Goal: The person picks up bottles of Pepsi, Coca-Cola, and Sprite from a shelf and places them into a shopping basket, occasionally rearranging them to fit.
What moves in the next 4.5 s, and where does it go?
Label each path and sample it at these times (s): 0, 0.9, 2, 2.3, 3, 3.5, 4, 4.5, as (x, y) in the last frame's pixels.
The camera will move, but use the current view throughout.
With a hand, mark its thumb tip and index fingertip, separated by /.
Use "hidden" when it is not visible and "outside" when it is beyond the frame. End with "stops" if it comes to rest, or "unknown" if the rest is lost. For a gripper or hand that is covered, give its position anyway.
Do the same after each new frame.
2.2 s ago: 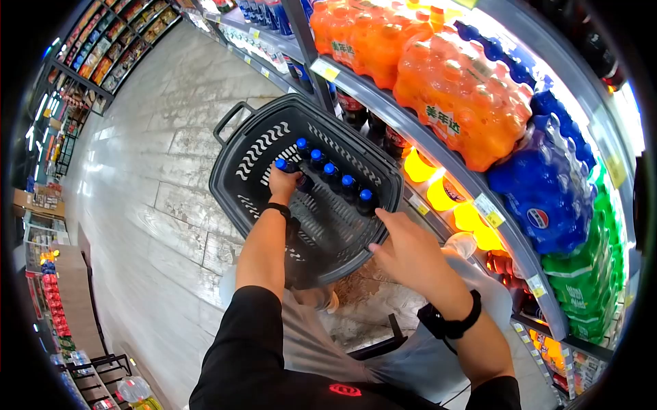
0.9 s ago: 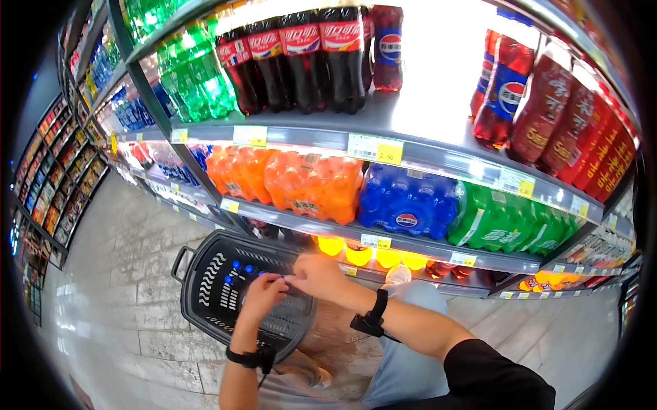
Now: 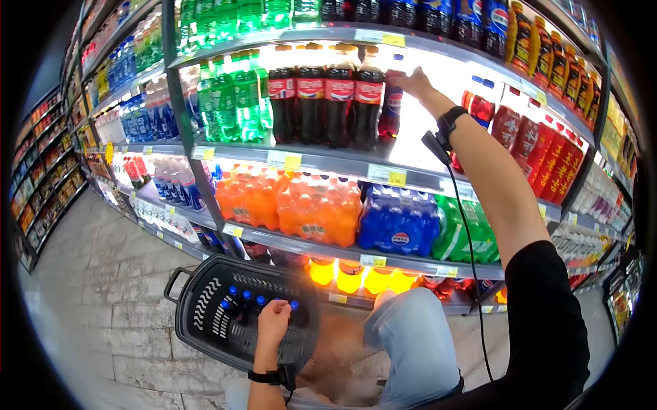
Pepsi bottle with blue cap: (392, 99) (429, 114) (283, 301) (274, 312) (245, 314) stops
left hand: (288, 302)/(286, 299) (291, 306)/(288, 302) (289, 309)/(274, 292) (268, 297)/(260, 293) (245, 304)/(230, 304) (248, 310)/(233, 310) (305, 305)/(302, 306) (302, 314)/(300, 311)
right hand: (387, 78)/(407, 67) (434, 120)/(448, 80) (283, 317)/(276, 293) (289, 300)/(288, 265) (304, 290)/(299, 275) (301, 295)/(297, 284) (307, 286)/(306, 277) (376, 171)/(368, 162)

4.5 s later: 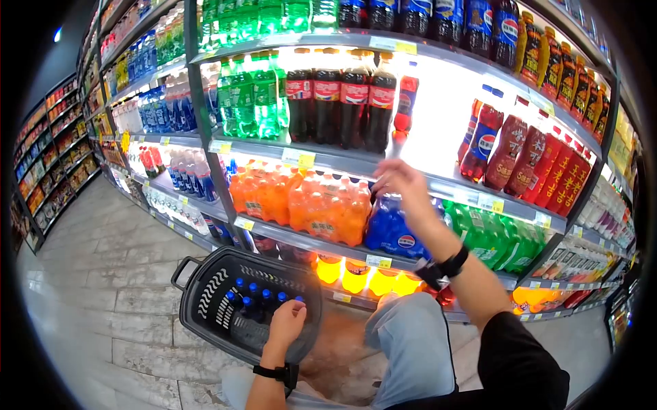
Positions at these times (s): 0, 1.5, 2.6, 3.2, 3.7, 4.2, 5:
Pepsi bottle with blue cap: (406, 100) (409, 105) (296, 299) (259, 308) (259, 308) (267, 307) (262, 317)
left hand: (305, 307)/(303, 304) (307, 305)/(304, 301) (305, 301)/(295, 282) (259, 294)/(249, 290) (267, 312)/(257, 304) (279, 301)/(267, 299) (298, 304)/(291, 301)
right hand: (384, 173)/(378, 163) (403, 98)/(416, 80) (296, 313)/(291, 289) (302, 283)/(303, 268) (314, 272)/(313, 262) (314, 271)/(314, 263) (494, 110)/(504, 90)

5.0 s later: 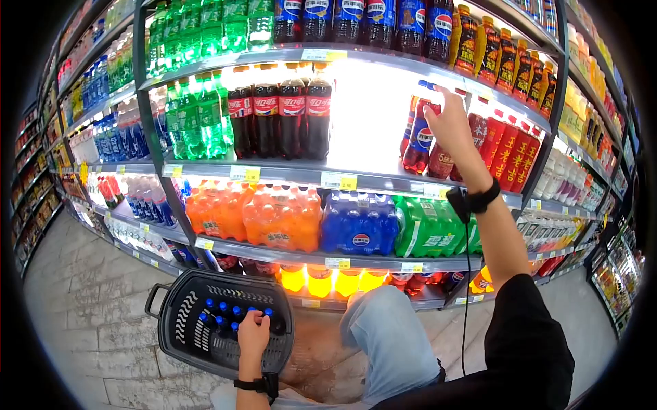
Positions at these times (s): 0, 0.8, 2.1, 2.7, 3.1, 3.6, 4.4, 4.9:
Pepsi bottle with blue cap: (422, 133) (380, 124) (348, 120) (348, 120) (348, 120) (369, 121) (383, 121) (383, 121)
Pepsi bottle with blue cap: (411, 123) (411, 123) (398, 119) (367, 117) stops
left hand: (267, 315)/(259, 312) (272, 317)/(265, 314) (278, 321)/(270, 318) (279, 324)/(272, 320) (279, 325)/(271, 321) (278, 327)/(271, 322) (278, 328)/(270, 324) (265, 310)/(252, 290)
right hand: (428, 103)/(438, 83) (376, 110)/(377, 82) (392, 125)/(387, 114) (359, 119)/(355, 114) (369, 121)/(367, 116) (356, 132)/(377, 116) (365, 166)/(372, 156) (278, 289)/(269, 292)

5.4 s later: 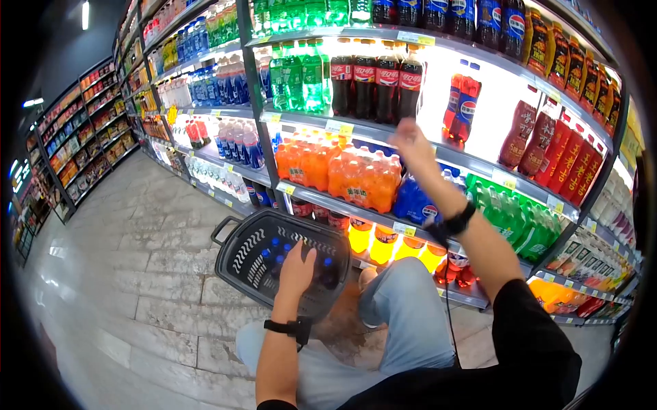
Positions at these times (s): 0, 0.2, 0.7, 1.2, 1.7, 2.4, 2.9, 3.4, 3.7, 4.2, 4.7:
Coca-Cola bottle with yellow cap: (410, 87) (410, 87) (408, 88) (361, 129) (283, 260) (298, 279) (312, 276) stops
left hand: (311, 247)/(299, 239) (299, 261)/(283, 250) (287, 273)/(273, 257) (290, 262)/(282, 249) (269, 255)/(261, 245) (295, 273)/(292, 265) (312, 271)/(310, 266) (306, 251)/(300, 249) (300, 259)/(297, 253) (298, 260)/(291, 251) (294, 260)/(288, 250)
right hand: (388, 137)/(401, 123) (403, 90)/(425, 82) (399, 100)/(417, 82) (349, 158)/(359, 126) (292, 275)/(284, 252) (309, 297)/(308, 299) (315, 293)/(312, 291) (309, 287)/(312, 285) (309, 272)/(308, 265) (381, 95)/(405, 82) (377, 90)/(393, 72)

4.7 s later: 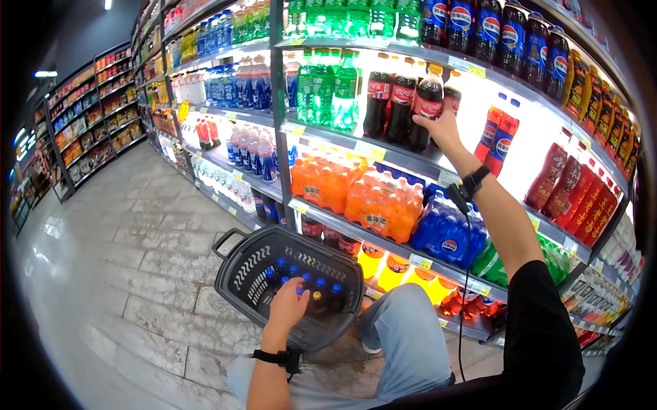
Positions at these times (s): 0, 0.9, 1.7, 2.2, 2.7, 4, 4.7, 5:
Coca-Cola bottle with yellow cap: (426, 110) (296, 288) (328, 305) (335, 305) stops
Coca-Cola bottle with yellow cap: (451, 99) (451, 99) hidden hidden hidden (447, 111) (373, 241) (302, 295)
left hand: (308, 290)/(301, 278) (283, 274)/(283, 268) (327, 301)/(316, 297) (334, 303)/(326, 299) (317, 296)/(312, 296) (296, 285)/(289, 283) (292, 274)/(290, 268) (299, 285)/(293, 269)
right hand: (416, 115)/(434, 98) (303, 305)/(294, 275) (327, 247)/(330, 238) (335, 242)/(338, 237) (326, 249)/(328, 249) (439, 102)/(454, 94) (379, 261)/(384, 207) (312, 309)/(300, 277)

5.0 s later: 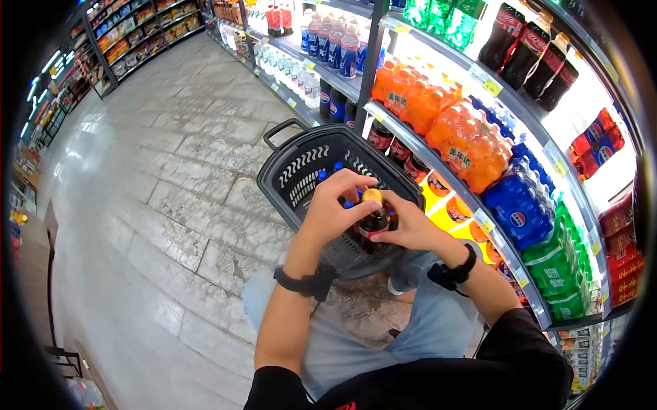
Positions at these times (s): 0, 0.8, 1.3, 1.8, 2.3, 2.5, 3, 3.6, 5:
Coca-Cola bottle with yellow cap: (374, 218) (332, 219) (311, 197) (317, 192) (310, 195) stops
left hand: (374, 205)/(373, 182) (340, 205)/(331, 198) (318, 189)/(309, 183) (324, 177)/(308, 167) (356, 212)/(344, 198) (357, 215)/(346, 198) (353, 219)/(340, 202) (360, 219)/(348, 202) (366, 223)/(358, 207)
right hand: (375, 237)/(372, 194) (375, 218)/(374, 203) (377, 224)/(379, 213) (375, 199)/(365, 192) (374, 215)/(375, 191) (384, 199)/(395, 204) (388, 187)/(390, 198) (388, 197)/(394, 203) (425, 180)/(419, 188)

